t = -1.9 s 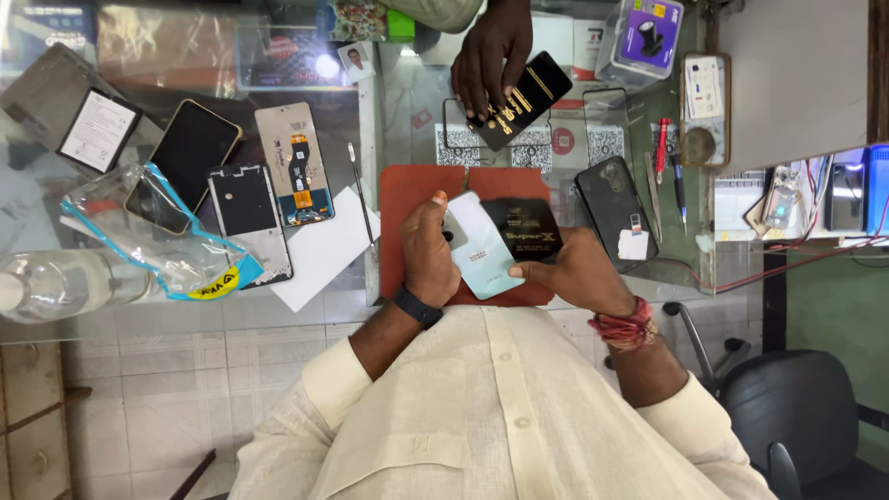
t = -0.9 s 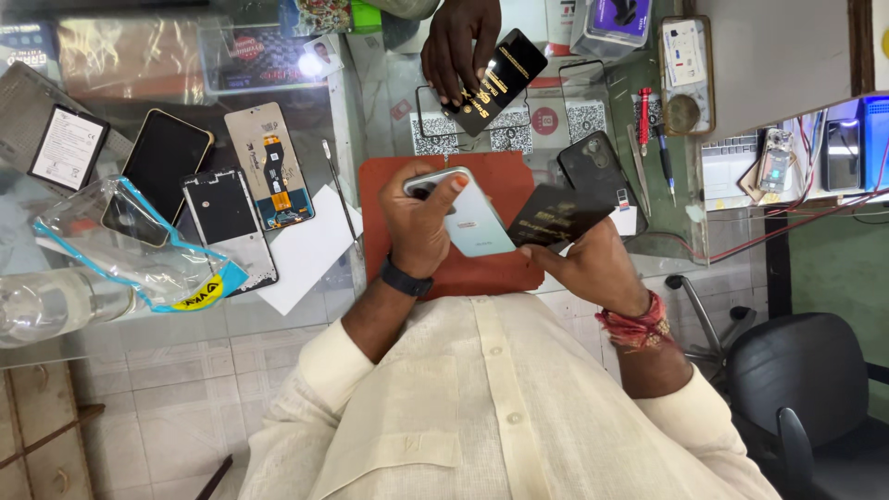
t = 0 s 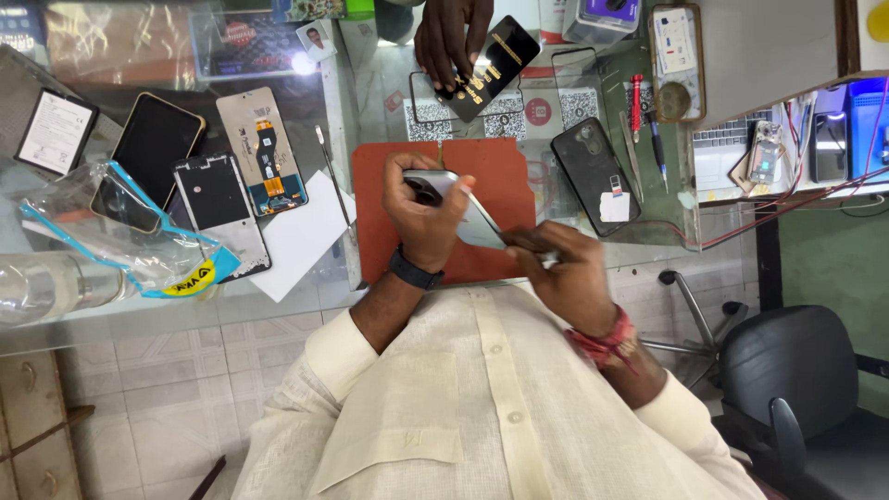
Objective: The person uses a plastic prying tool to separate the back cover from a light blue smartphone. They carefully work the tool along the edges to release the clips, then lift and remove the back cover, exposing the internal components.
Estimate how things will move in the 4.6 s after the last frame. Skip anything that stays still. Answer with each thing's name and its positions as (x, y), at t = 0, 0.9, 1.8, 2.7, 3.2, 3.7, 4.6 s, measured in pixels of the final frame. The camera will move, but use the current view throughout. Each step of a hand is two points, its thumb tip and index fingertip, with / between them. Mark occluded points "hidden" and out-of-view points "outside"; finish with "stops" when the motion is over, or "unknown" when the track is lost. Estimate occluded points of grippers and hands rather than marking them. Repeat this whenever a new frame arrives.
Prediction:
black plastic card with gold lettering: (535, 247) (534, 251) (558, 247) (498, 270) (491, 277) (506, 285) (573, 243)
left hand: (471, 175)/(427, 164) (446, 180)/(426, 177) (470, 235)/(470, 233) (470, 236)/(471, 236) (467, 235)/(472, 234) (464, 231)/(471, 236) (459, 222)/(473, 224)
right hand: (513, 249)/(515, 238) (525, 254)/(523, 237) (529, 232)/(524, 215) (521, 248)/(506, 234) (521, 256)/(509, 241) (519, 265)/(504, 244) (520, 242)/(521, 230)

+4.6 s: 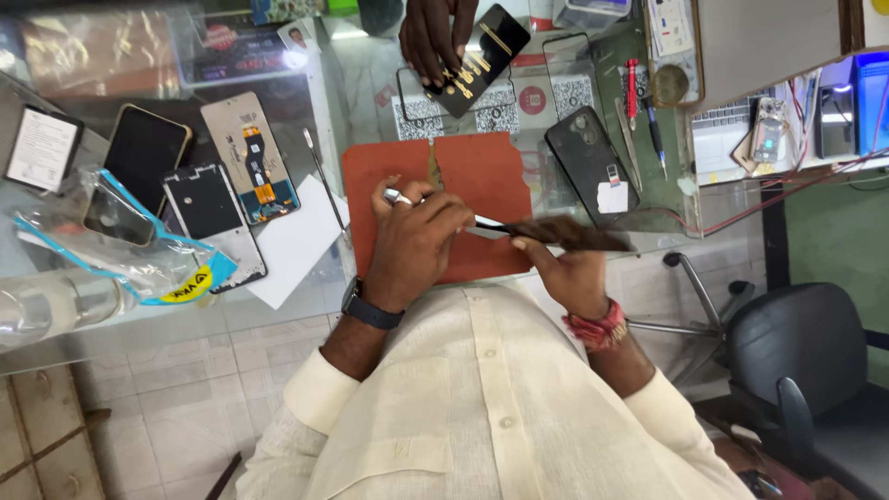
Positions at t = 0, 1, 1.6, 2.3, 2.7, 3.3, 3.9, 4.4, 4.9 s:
light blue smartphone: (447, 212) (449, 212) (455, 199) (455, 199) (455, 202) (458, 184) (452, 187) (454, 181) (452, 179)
black plastic card with gold lettering: (569, 237) (532, 256) (550, 192) (553, 210) (558, 167) (554, 172) (563, 205) (562, 205) (573, 181)
light blue phone back cover: hidden hidden (458, 201) (457, 200) (458, 203) (462, 186) (455, 188) (456, 181) (452, 179)
left hand: (453, 220)/(467, 223) (454, 221)/(468, 222) (461, 233)/(474, 177) (458, 235)/(474, 179) (464, 236)/(474, 173) (467, 225)/(462, 161) (465, 228)/(460, 163) (470, 222)/(458, 157) (410, 141)/(423, 123)
right hand: (516, 238)/(516, 226) (501, 245)/(512, 245) (510, 230)/(510, 223) (504, 232)/(504, 230) (517, 219)/(518, 214) (508, 213)/(506, 203) (506, 225)/(503, 222) (507, 216)/(506, 210) (517, 202)/(515, 199)

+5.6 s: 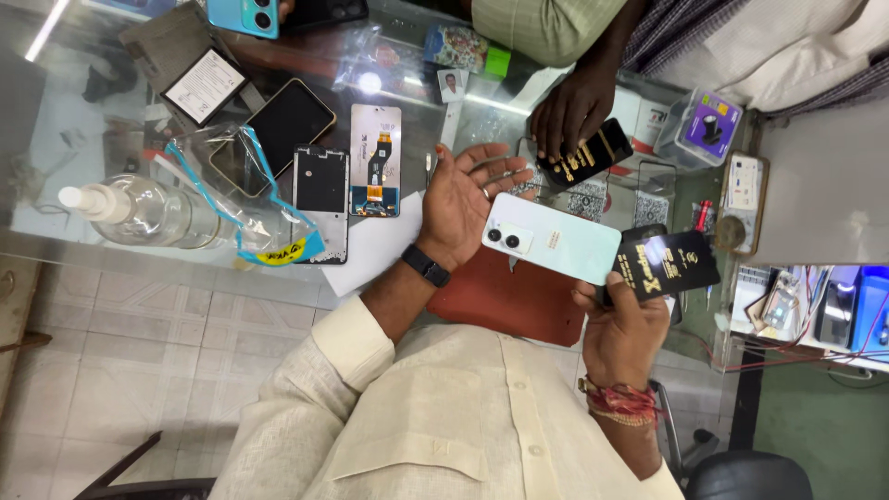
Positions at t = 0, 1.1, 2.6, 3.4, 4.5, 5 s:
light blue smartphone: (551, 239) (525, 242) (563, 270) (571, 273) (579, 282) (578, 274)
black plastic card with gold lettering: (664, 265) (633, 261) (655, 239) (660, 284) (604, 310) (627, 347)
light blue phone back cover: (551, 239) (525, 242) (563, 270) (570, 276) (571, 289) (566, 282)
left hand: (438, 146)/(502, 150) (396, 164)/(470, 150) (574, 266)/(579, 241) (579, 263)/(572, 255) (580, 288)/(570, 275) (579, 289)/(569, 272)
right hand: (616, 272)/(615, 259) (576, 272)/(567, 262) (611, 266)/(606, 257) (623, 278)/(615, 269) (617, 318)/(622, 301) (596, 301)/(604, 301)

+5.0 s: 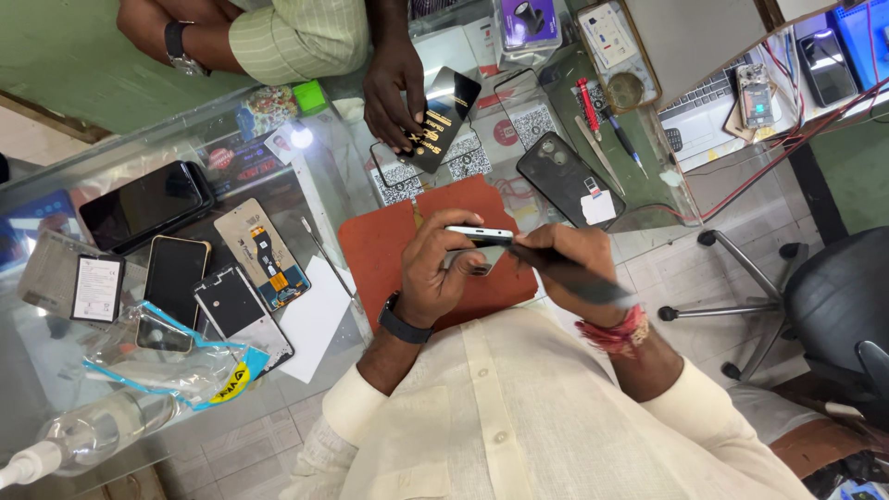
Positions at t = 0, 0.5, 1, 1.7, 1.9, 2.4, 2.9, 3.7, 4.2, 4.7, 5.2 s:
light blue smartphone: (478, 242) (474, 259) (476, 263) (475, 270) (475, 268) (471, 272) (472, 284) (480, 279) (481, 282) (485, 258) (488, 257)
black plastic card with gold lettering: (569, 275) (611, 290) (600, 313) (538, 325) (548, 304) (570, 311) (555, 335) (571, 331) (564, 340) (565, 324) (564, 296)
light blue phone back cover: (472, 256) (471, 268) (473, 273) (470, 283) (473, 288) (470, 289) (471, 302) (477, 301) (477, 304) (484, 289) (486, 287)
left hand: (486, 256)/(471, 244) (465, 270)/(466, 264) (461, 270)/(468, 266) (466, 287)/(471, 272) (457, 286)/(472, 272) (457, 287)/(468, 274) (468, 303)/(474, 283) (454, 301)/(470, 279) (462, 300)/(471, 280) (459, 281)/(473, 270) (461, 277)/(474, 270)
right hand: (518, 251)/(523, 246) (544, 271)/(548, 265) (537, 273)/(552, 267) (532, 286)/(520, 268) (511, 281)/(512, 270) (519, 283)/(531, 280) (517, 297)/(529, 294) (516, 291)/(527, 282) (527, 298)/(529, 282) (528, 290)/(531, 273) (531, 275)/(541, 279)

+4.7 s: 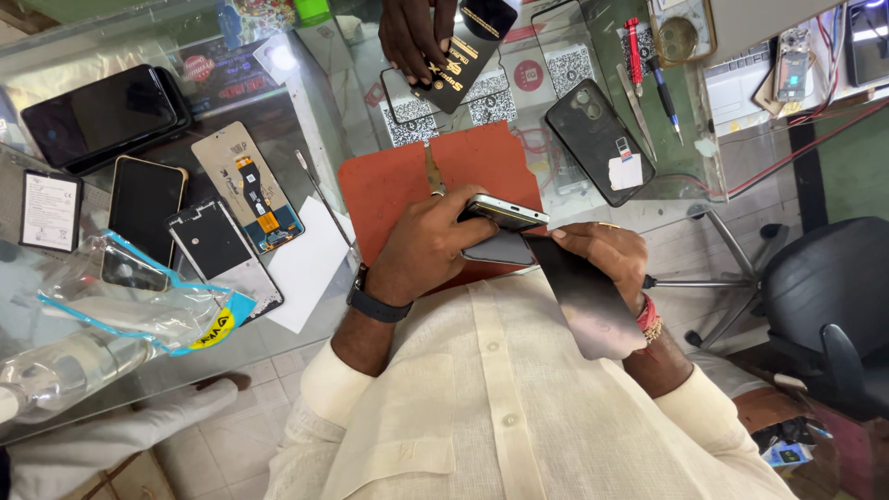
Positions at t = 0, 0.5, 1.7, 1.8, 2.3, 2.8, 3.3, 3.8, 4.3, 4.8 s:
black plastic card with gold lettering: (586, 297) (584, 267) (609, 236) (600, 251) (583, 299) (572, 288) (574, 286) (576, 289) (569, 290) (566, 285)
right hand: (549, 257)/(556, 239) (551, 240)/(563, 246) (540, 237)/(540, 232) (542, 239)/(545, 234) (549, 250)/(556, 252) (539, 245)/(546, 239) (529, 244)/(538, 238) (533, 245)/(540, 234) (525, 250)/(532, 239) (524, 248)/(531, 240)

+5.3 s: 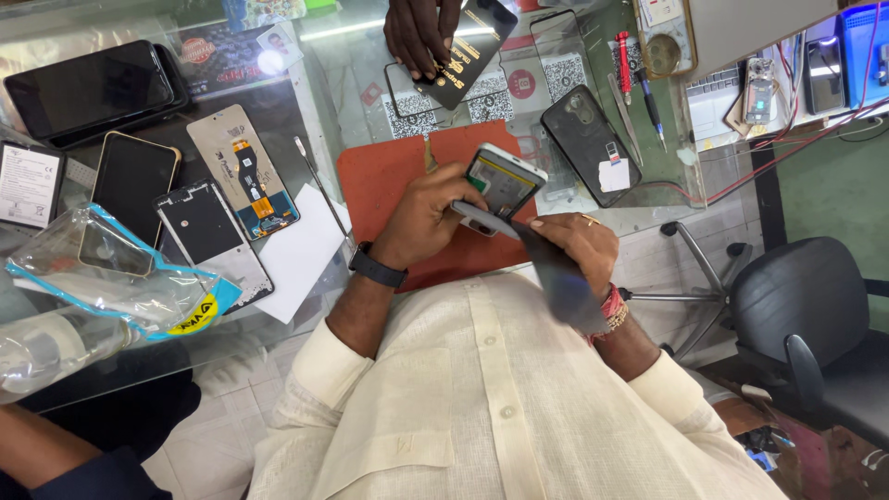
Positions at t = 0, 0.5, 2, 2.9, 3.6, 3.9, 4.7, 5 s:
light blue smartphone: (495, 186) (469, 162) (478, 204) (477, 206) (468, 213) (481, 217) (469, 233) (448, 233)
black plastic card with gold lettering: (560, 278) (531, 168) (513, 158) stops
light blue phone back cover: (483, 221) (458, 191) (468, 246) (479, 255) (462, 262) (477, 270) (469, 279) (447, 271)
left hand: (462, 209)/(480, 204) (461, 200)/(464, 178) (462, 239)/(480, 229) (456, 250)/(482, 242) (455, 254)/(470, 239) (469, 266)/(479, 247) (438, 271)/(467, 258) (436, 267)/(455, 257)
right hand: (531, 235)/(540, 232) (513, 218)/(526, 190) (521, 208)/(509, 221) (508, 221)/(502, 217) (501, 242)/(501, 221) (491, 236)/(495, 225) (483, 246)/(475, 235) (489, 255)/(478, 229)

